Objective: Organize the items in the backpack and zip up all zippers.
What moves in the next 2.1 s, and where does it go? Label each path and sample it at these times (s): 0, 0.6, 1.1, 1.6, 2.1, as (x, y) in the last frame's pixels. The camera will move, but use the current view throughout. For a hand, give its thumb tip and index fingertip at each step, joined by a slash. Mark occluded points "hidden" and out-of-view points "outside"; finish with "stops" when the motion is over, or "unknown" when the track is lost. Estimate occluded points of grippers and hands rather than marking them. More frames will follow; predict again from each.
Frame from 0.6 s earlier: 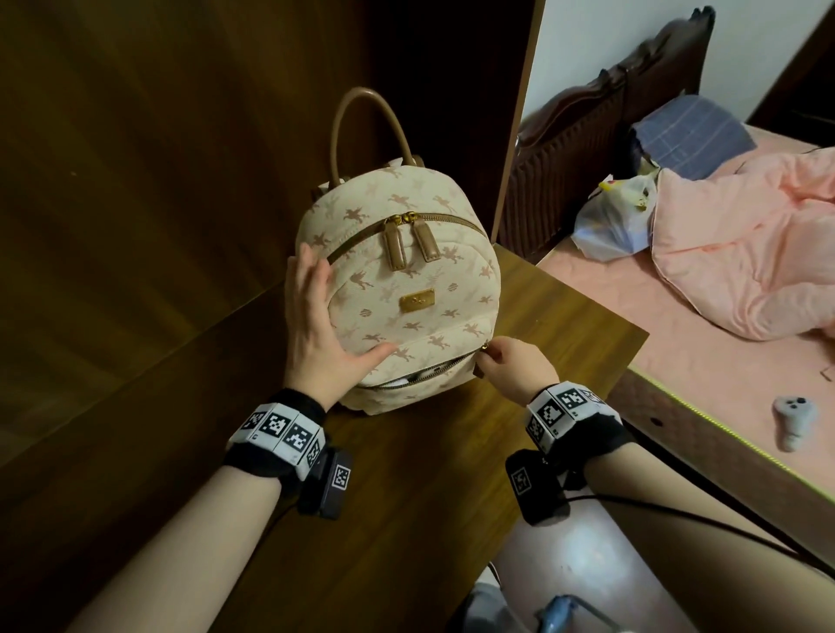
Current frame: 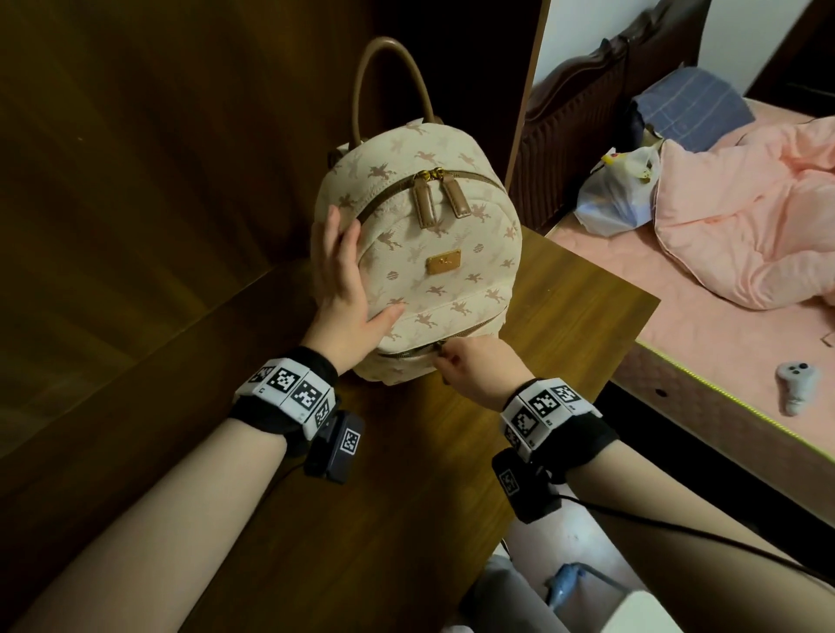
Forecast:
cream patterned backpack: (425, 252) (427, 258) (426, 255) (426, 254) (385, 251)
left hand: (404, 307)/(361, 219) (386, 325)/(351, 231) (390, 322)/(361, 235) (386, 322)/(309, 229) (360, 316)/(268, 245)
right hand: (432, 355)/(444, 369) (381, 377)/(394, 385) (378, 372)/(393, 383) (510, 300)/(518, 301) (464, 248)/(459, 242)

